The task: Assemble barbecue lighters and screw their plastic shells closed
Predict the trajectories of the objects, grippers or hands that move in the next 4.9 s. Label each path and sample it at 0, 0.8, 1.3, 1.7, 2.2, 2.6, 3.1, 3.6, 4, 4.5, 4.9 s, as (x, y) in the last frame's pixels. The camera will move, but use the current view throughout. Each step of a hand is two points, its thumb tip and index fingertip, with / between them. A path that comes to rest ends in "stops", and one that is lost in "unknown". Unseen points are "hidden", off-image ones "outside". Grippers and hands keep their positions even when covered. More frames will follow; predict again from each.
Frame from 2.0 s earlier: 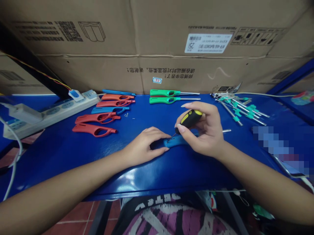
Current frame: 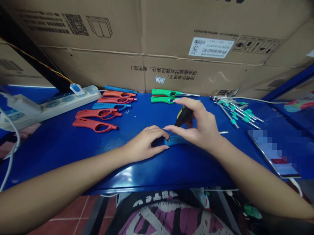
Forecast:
black and yellow screwdriver: (182, 118) (176, 119) (179, 120) (184, 120) (177, 117) (183, 121) (178, 117) (185, 121) (185, 124) (183, 120) (187, 121)
right hand: (169, 128)/(174, 100) (178, 123)/(167, 101) (171, 125)/(166, 107) (178, 119)/(174, 103) (183, 115)/(169, 98) (177, 123)/(172, 107) (183, 118)/(170, 98) (178, 125)/(172, 108) (186, 125)/(174, 107) (179, 123)/(173, 108) (177, 128)/(175, 112)

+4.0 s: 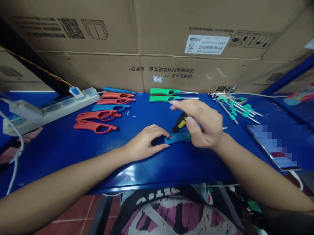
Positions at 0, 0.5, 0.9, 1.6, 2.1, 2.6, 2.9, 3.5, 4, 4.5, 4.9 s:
black and yellow screwdriver: (182, 121) (180, 117) (184, 118) (183, 118) (177, 117) (185, 120) (184, 118) (180, 117) (177, 114) (182, 117) (177, 117)
right hand: (183, 122)/(170, 105) (176, 120)/(170, 106) (175, 125)/(172, 110) (174, 125)/(170, 105) (185, 111)/(167, 100) (176, 123)/(171, 106) (174, 124)/(170, 103) (174, 129)/(169, 108) (183, 114)/(171, 95) (178, 123)/(171, 105) (182, 118)/(169, 103)

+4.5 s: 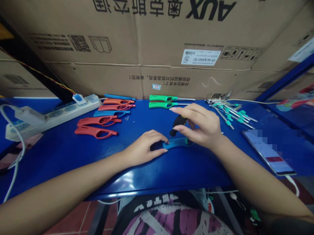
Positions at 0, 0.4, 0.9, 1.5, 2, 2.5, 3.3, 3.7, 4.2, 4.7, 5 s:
black and yellow screwdriver: (178, 123) (174, 123) (175, 126) (177, 126) (223, 96) (230, 98) (229, 101) (215, 115) hidden hidden hidden
assembled blue barbecue lighter: (179, 143) (179, 143) (179, 143) (179, 145) (175, 138) (169, 107) (165, 103) (162, 104) stops
blue plastic shell half: (120, 97) (120, 97) (120, 97) (120, 97) (120, 97) (120, 97) (120, 97) (120, 97) (120, 97) (125, 97) (129, 91)
blue plastic shell half: (120, 98) (120, 98) (120, 98) (120, 98) (120, 98) (120, 98) (120, 98) (120, 98) (120, 98) (125, 98) (129, 93)
left hand: (167, 151)/(170, 144) (167, 151)/(170, 144) (168, 150)/(170, 144) (167, 150)/(169, 145) (165, 150)/(167, 135) (160, 111)/(162, 106) (157, 105)/(157, 100) (157, 108)/(157, 103) (122, 102)/(120, 101) (122, 98)/(123, 99) (127, 97)/(127, 95)
right hand: (174, 129)/(168, 112) (178, 124)/(166, 111) (179, 128)/(164, 120) (175, 127)/(167, 119) (217, 95)/(216, 91) (223, 98)/(222, 99) (221, 102)/(219, 102) (216, 121)/(207, 116) (208, 107)/(204, 101) (202, 109)/(197, 104) (206, 107)/(199, 102)

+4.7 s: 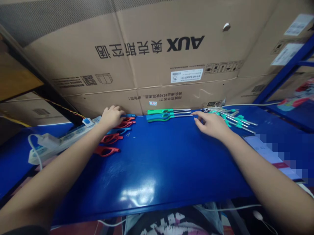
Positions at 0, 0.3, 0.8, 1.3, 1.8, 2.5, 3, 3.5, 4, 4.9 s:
blue plastic shell half: (127, 116) (129, 111) (169, 147) (168, 136) (166, 137) (167, 140) (166, 140) (159, 139) stops
blue plastic shell half: (127, 117) (129, 113) (169, 150) (168, 139) (172, 151) (170, 149) (169, 151) (172, 151) (172, 150) (162, 151)
lighter mechanism with metal tube and wires: hidden hidden hidden hidden hidden hidden hidden (233, 118) (227, 111) (176, 137)
left hand: (124, 117)/(125, 117) (127, 116)/(127, 114) (169, 153)/(170, 147) (161, 147)/(164, 136) (158, 143)/(160, 136) (158, 147)/(164, 144) (158, 149)/(164, 144) (163, 157)/(167, 148) (162, 155)/(166, 149) (159, 150)/(160, 139)
right hand: (196, 120)/(192, 115) (197, 118)/(191, 114) (178, 151)/(176, 151) (180, 136)/(179, 136) (181, 143)/(195, 147) (178, 145)/(177, 144) (179, 148)/(178, 145) (225, 122)/(223, 117) (223, 113)/(224, 110) (179, 140)/(173, 137)

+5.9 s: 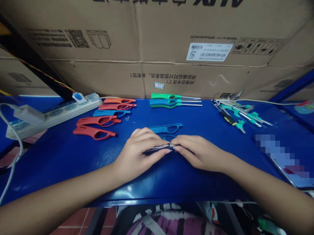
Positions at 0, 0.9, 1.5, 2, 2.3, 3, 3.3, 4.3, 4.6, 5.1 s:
lighter mechanism with metal tube and wires: (173, 146) (173, 148) (173, 148) (185, 133) (186, 134) (185, 138) (186, 141) (183, 144) stops
left hand: (168, 151)/(171, 146) (168, 152)/(170, 149) (170, 154)/(171, 147) (162, 135)/(165, 144) (165, 141)/(167, 143) (160, 137)/(163, 135) (160, 139)/(163, 136) (163, 142)/(165, 139) (163, 142)/(166, 140) (163, 144)/(165, 142)
right hand: (176, 150)/(170, 150) (175, 151)/(172, 147) (175, 151)/(173, 149) (185, 133)/(195, 138) (185, 133)/(197, 138) (187, 140)/(188, 143) (190, 143)/(189, 143) (183, 142)/(186, 143) stops

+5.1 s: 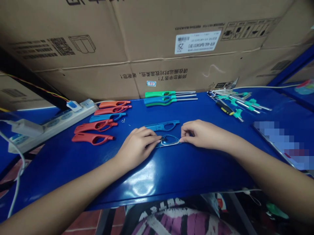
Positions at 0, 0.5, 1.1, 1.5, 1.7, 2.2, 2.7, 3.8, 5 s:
left hand: (160, 142)/(163, 140) (159, 150)/(163, 139) (162, 150)/(165, 141) (160, 150)/(168, 141) (160, 150)/(168, 142) (162, 151)/(167, 138) (162, 150)/(170, 143) (162, 151)/(165, 149) (160, 153)/(168, 148)
right hand: (180, 140)/(184, 140) (181, 141)/(182, 139) (167, 147)/(167, 148) (172, 136)/(175, 136) (171, 144)/(172, 140) (171, 140)/(172, 142) (171, 140)/(173, 143) (176, 145)/(177, 143) (175, 143)/(179, 143)

